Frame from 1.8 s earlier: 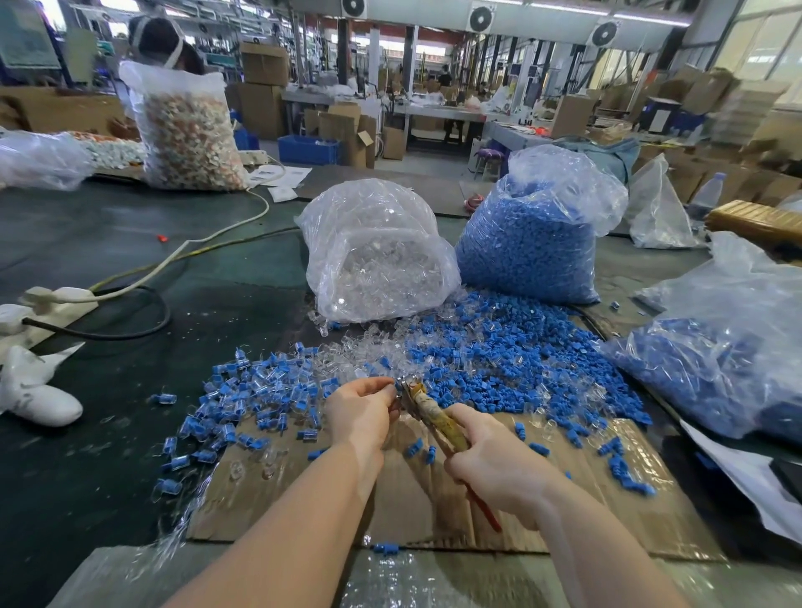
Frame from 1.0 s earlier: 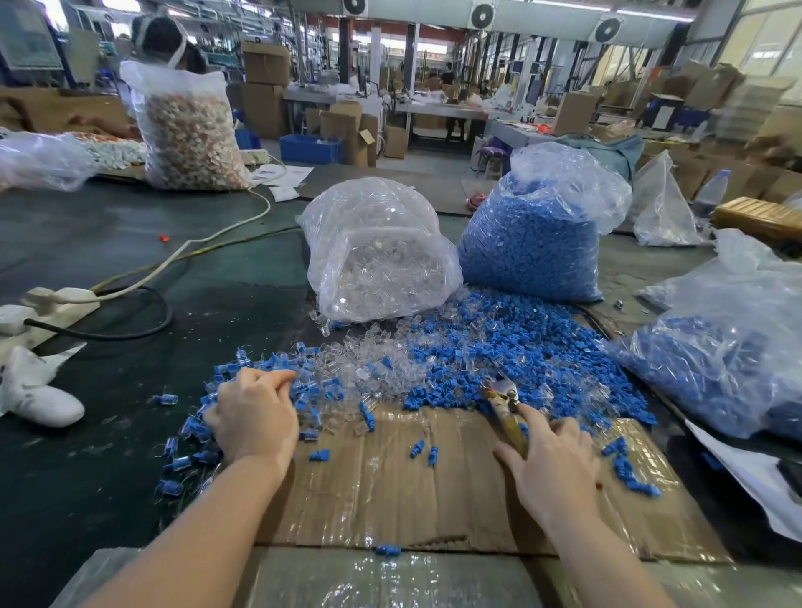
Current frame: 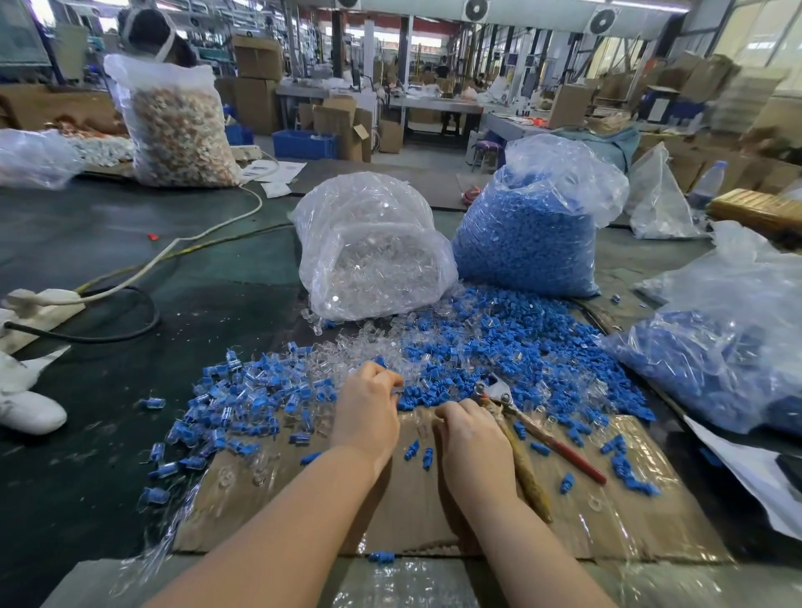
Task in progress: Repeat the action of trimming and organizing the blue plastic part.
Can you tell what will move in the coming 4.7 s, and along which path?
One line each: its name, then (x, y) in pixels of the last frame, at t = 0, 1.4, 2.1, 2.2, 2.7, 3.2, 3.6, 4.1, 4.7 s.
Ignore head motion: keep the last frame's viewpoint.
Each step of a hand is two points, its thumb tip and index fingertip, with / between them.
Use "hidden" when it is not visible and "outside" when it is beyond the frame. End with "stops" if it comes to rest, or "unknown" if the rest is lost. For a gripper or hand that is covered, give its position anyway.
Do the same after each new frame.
small blue plastic part: hidden hidden hidden (453, 426) (451, 430) (442, 426) (437, 421) (428, 426) (425, 431)
small clear plastic cover: hidden (396, 417) (406, 423) (408, 424) (409, 422) (418, 423) (417, 423) (416, 428) (418, 430)
left hand: (394, 383)/(400, 363) (411, 423)/(415, 400) (412, 432)/(408, 397) (414, 430)/(407, 398) (409, 427)/(416, 405) (418, 424)/(421, 421) (416, 422)/(423, 418) (417, 424)/(424, 421) (418, 429)/(428, 418)
right hand: (442, 417)/(434, 410) (460, 418)/(451, 407) (456, 428)/(449, 426) (455, 427)/(448, 425) (459, 427)/(450, 422) (447, 424)/(451, 429) (444, 424)/(447, 432) (435, 429)/(439, 435) (429, 434)/(437, 443)

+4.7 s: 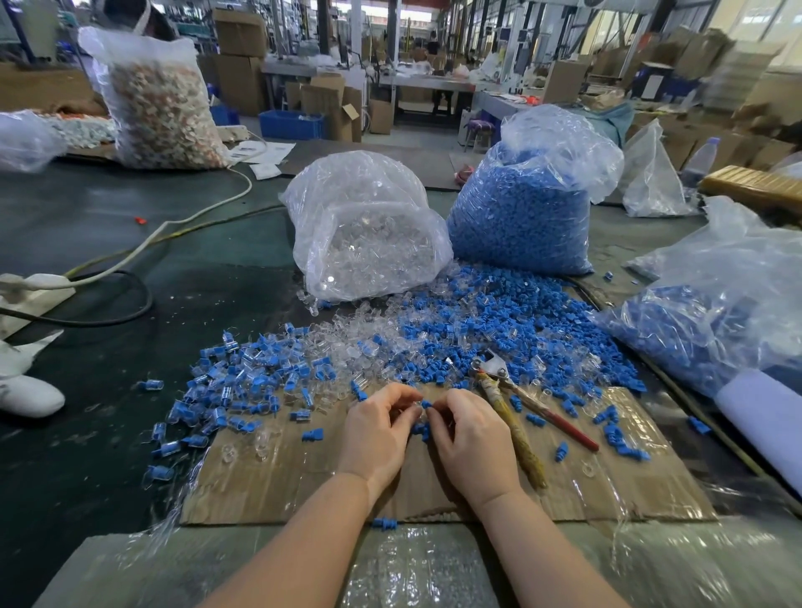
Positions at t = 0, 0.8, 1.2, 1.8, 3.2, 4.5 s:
pliers with yellow and red handles: (520, 411) (520, 411) (520, 411) (504, 399) (440, 404) (439, 400)
small blue plastic part: (425, 405) (422, 405) (422, 406) (417, 395) (393, 356) hidden
small clear plastic cover: (417, 405) (416, 404) (417, 404) (413, 391) (390, 358) hidden
left hand: (417, 403)/(427, 393) (414, 400)/(428, 393) (418, 402)/(426, 395) (412, 395)/(415, 388) (383, 359)/(387, 351) (356, 344)/(362, 338)
right hand: (429, 408)/(437, 416) (433, 418)/(419, 391) (430, 416)/(421, 397) (491, 402)/(539, 376) (452, 436)/(431, 424) (416, 430)/(413, 402)

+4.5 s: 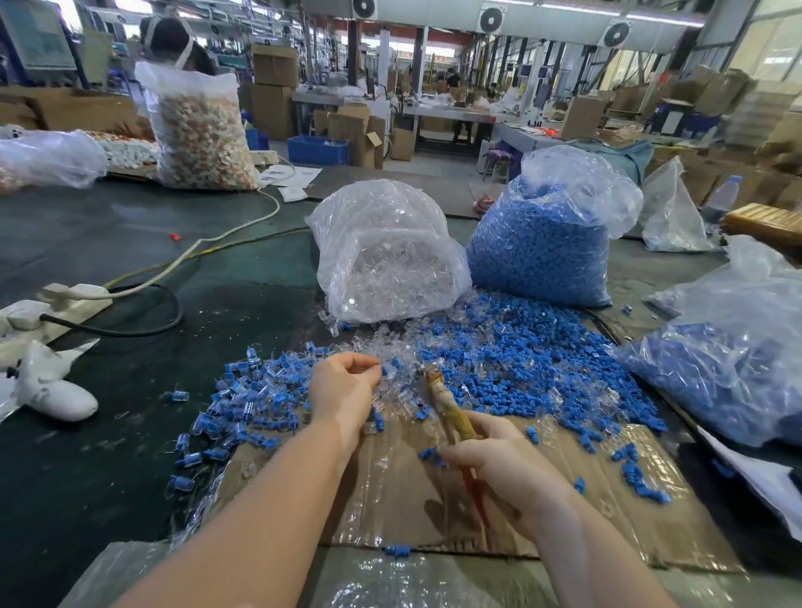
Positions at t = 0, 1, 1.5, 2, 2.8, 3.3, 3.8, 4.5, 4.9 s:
pliers with yellow and red handles: (456, 427) (505, 413) (524, 437) (524, 437) (524, 437) (524, 437) (524, 437) (524, 437) (508, 415)
small blue plastic part: (427, 453) (427, 453) (427, 453) (420, 444) (433, 433) (439, 437) (432, 434) stops
small clear plastic cover: hidden hidden (431, 421) (415, 415) (424, 424) (431, 436) (427, 428) stops
left hand: (376, 367)/(382, 361) (412, 411)/(416, 398) (428, 419)/(437, 411) (417, 418)/(418, 409) (422, 426)/(431, 418) (429, 435)/(440, 430) (422, 427)/(436, 421) stops
right hand: (432, 457)/(429, 428) (483, 431)/(502, 394) (449, 424)/(440, 411) (422, 434)/(423, 429) (438, 442)/(445, 447) (441, 444)/(451, 453) (438, 446)/(443, 429) (437, 449)/(438, 428) (496, 419)/(534, 405)

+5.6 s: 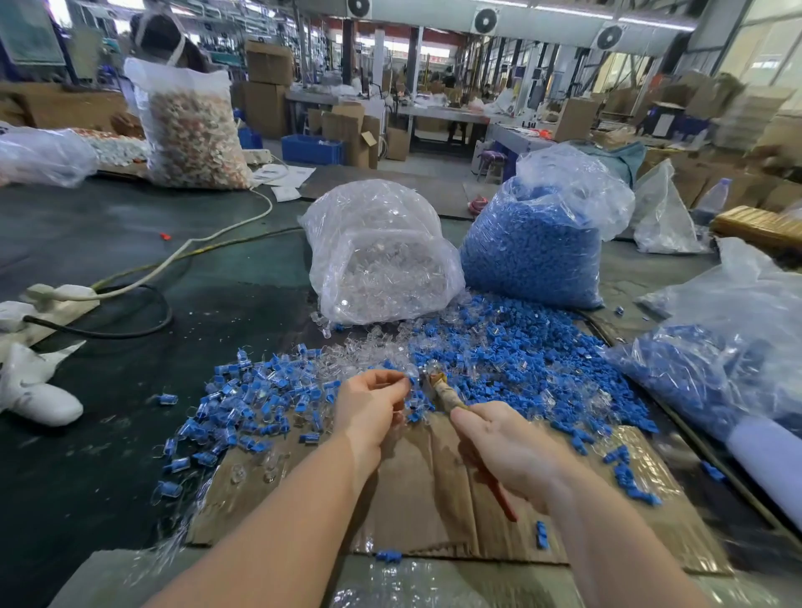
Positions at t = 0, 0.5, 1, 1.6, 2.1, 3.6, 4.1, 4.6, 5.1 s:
pliers with yellow and red handles: (459, 416) (447, 431) (451, 431) (518, 430) (513, 423) (533, 445) stops
small blue plastic part: (465, 454) (465, 454) (465, 454) (465, 454) (465, 454) (444, 430) stops
left hand: (408, 384)/(409, 379) (394, 382)/(396, 377) (395, 381)/(398, 375) (297, 369)/(303, 363) (363, 387)/(365, 373) (424, 426)/(435, 412) (430, 433)/(435, 421) (433, 433)/(437, 411) (426, 429)/(427, 416)
right hand: (450, 411)/(464, 437) (446, 463)/(436, 448) (441, 451)/(441, 446) (496, 435)/(533, 407) (489, 423)/(518, 387) (444, 430)/(440, 422) (449, 435)/(439, 419) (451, 434)/(441, 421) (445, 431)/(444, 432)

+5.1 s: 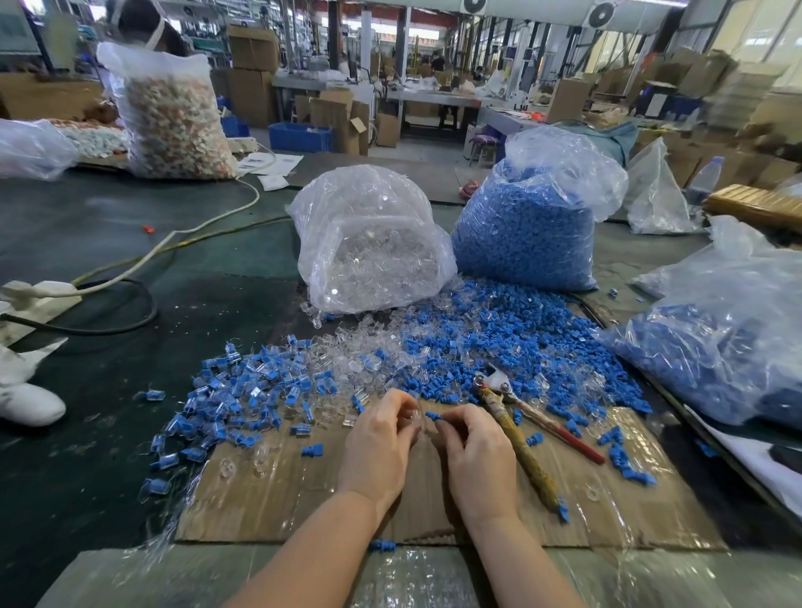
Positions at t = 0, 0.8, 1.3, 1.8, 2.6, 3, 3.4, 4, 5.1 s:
pliers with yellow and red handles: (526, 430) (526, 430) (526, 430) (526, 430) (526, 430) (508, 411) (478, 400) (429, 412) (477, 403)
small blue plastic part: (432, 415) (425, 413) (424, 423) (419, 421) (418, 420) (417, 411) (401, 386) (386, 367) hidden
small clear plastic cover: (415, 415) (414, 411) (417, 422) (414, 416) (414, 415) (413, 407) (397, 384) (382, 369) hidden
left hand: (419, 417)/(420, 404) (412, 410)/(416, 411) (418, 419)/(428, 412) (411, 416)/(424, 402) (415, 414)/(421, 411) (410, 408)/(415, 404) (396, 387)/(399, 378) (377, 368)/(380, 361) (318, 351)/(328, 351)
right hand: (438, 418)/(438, 419) (431, 418)/(432, 423) (425, 427)/(432, 438) (426, 423)/(430, 424) (434, 425)/(441, 400) (496, 413)/(537, 385) (468, 386)/(485, 406) (427, 443)/(424, 429) (458, 414)/(474, 401)

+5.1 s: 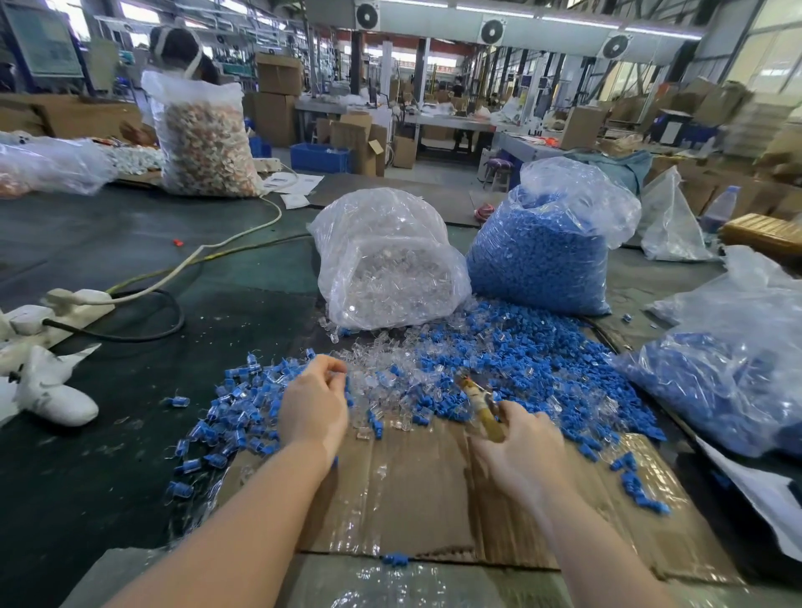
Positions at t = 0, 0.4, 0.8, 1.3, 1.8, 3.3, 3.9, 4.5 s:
pliers with yellow and red handles: (490, 422) (516, 432) (518, 429) (538, 447) stops
left hand: (337, 366)/(347, 366) (292, 381)/(300, 369) (406, 412)/(413, 388) (415, 435)/(425, 400) (421, 434)/(425, 429) (424, 435)/(431, 431) (420, 430)/(432, 427) (420, 430)/(432, 429)
right hand: (471, 433)/(487, 421) (496, 436)/(538, 408) (502, 432)/(537, 410) (470, 419)/(457, 401) (445, 413)/(450, 405) (432, 444)/(432, 439) (438, 443)/(435, 435) (440, 451)/(430, 433)

